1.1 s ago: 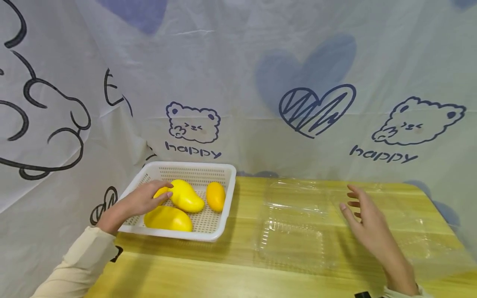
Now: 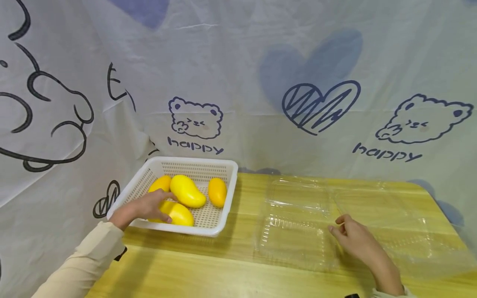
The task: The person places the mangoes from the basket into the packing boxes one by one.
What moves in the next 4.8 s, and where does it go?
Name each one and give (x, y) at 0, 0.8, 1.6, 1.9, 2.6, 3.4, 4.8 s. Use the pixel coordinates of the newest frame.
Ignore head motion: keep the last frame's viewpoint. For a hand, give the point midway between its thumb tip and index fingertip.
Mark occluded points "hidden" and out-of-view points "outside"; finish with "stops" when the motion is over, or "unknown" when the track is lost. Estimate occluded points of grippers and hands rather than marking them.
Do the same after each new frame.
large yellow mango: (172, 214) (173, 212) (173, 213) (173, 213) (173, 211) (178, 197) (200, 188)
clear plastic clamshell box: (297, 223) (294, 224) (287, 224) (286, 224) (283, 222) stops
left hand: (178, 209) (176, 209) (174, 208) (174, 208) (173, 209) (179, 196) (200, 184)
right hand: (325, 220) (323, 228) (317, 225) (316, 224) (314, 221) stops

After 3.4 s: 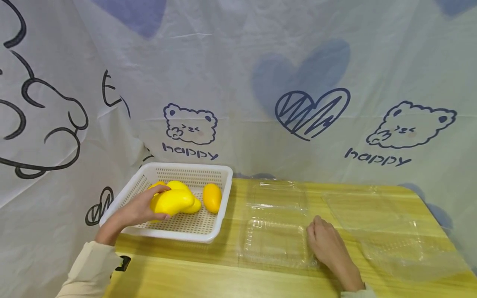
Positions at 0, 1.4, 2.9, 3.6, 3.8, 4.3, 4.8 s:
large yellow mango: (172, 202) (195, 193) (240, 196) (262, 211) (266, 215) (274, 227) (278, 238)
left hand: (173, 201) (195, 189) (237, 193) (258, 206) (261, 210) (268, 221) (272, 231)

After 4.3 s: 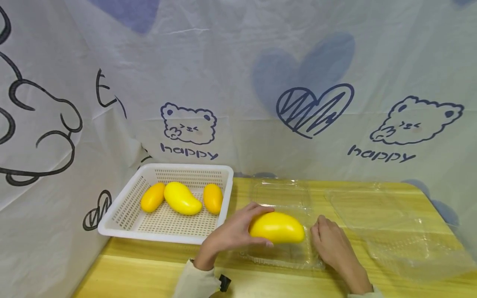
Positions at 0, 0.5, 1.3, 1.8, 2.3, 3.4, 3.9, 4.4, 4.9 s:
large yellow mango: (277, 228) (281, 239) (284, 243) (285, 245) (283, 248) (282, 248) (278, 247) stops
left hand: (271, 222) (275, 232) (278, 234) (279, 235) (279, 238) (275, 229) (266, 216) (244, 201) (223, 188)

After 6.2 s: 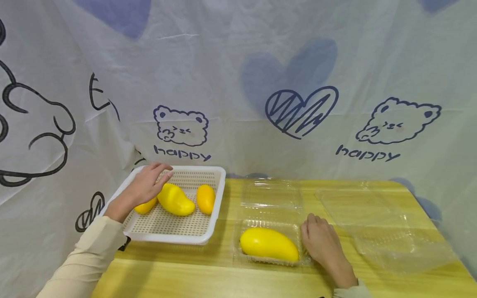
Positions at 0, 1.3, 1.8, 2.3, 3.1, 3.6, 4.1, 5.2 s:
small orange-yellow mango: (146, 203) (146, 203) (146, 198) (147, 198) (148, 199) (144, 198) (142, 196) (142, 183)
left hand: (175, 170) (158, 187) (158, 189) (159, 192) (159, 192) (155, 190) (153, 190) (152, 176)

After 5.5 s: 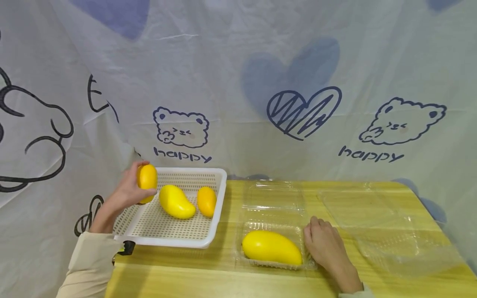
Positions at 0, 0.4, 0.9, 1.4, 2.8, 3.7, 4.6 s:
small orange-yellow mango: (147, 183) (150, 181) (159, 180) (171, 182) (227, 195) (261, 209) (280, 221)
left hand: (155, 175) (156, 169) (166, 169) (178, 174) (232, 190) (261, 203) (277, 214)

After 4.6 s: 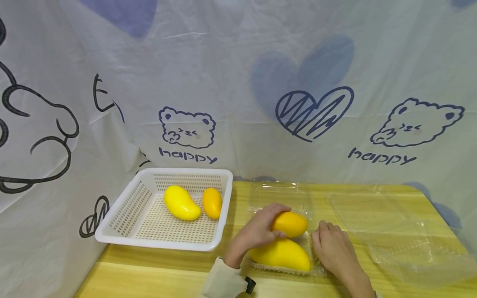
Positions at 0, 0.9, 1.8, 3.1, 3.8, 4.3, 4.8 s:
left hand: (284, 217) (287, 219) (288, 221) (266, 206) (251, 198) stops

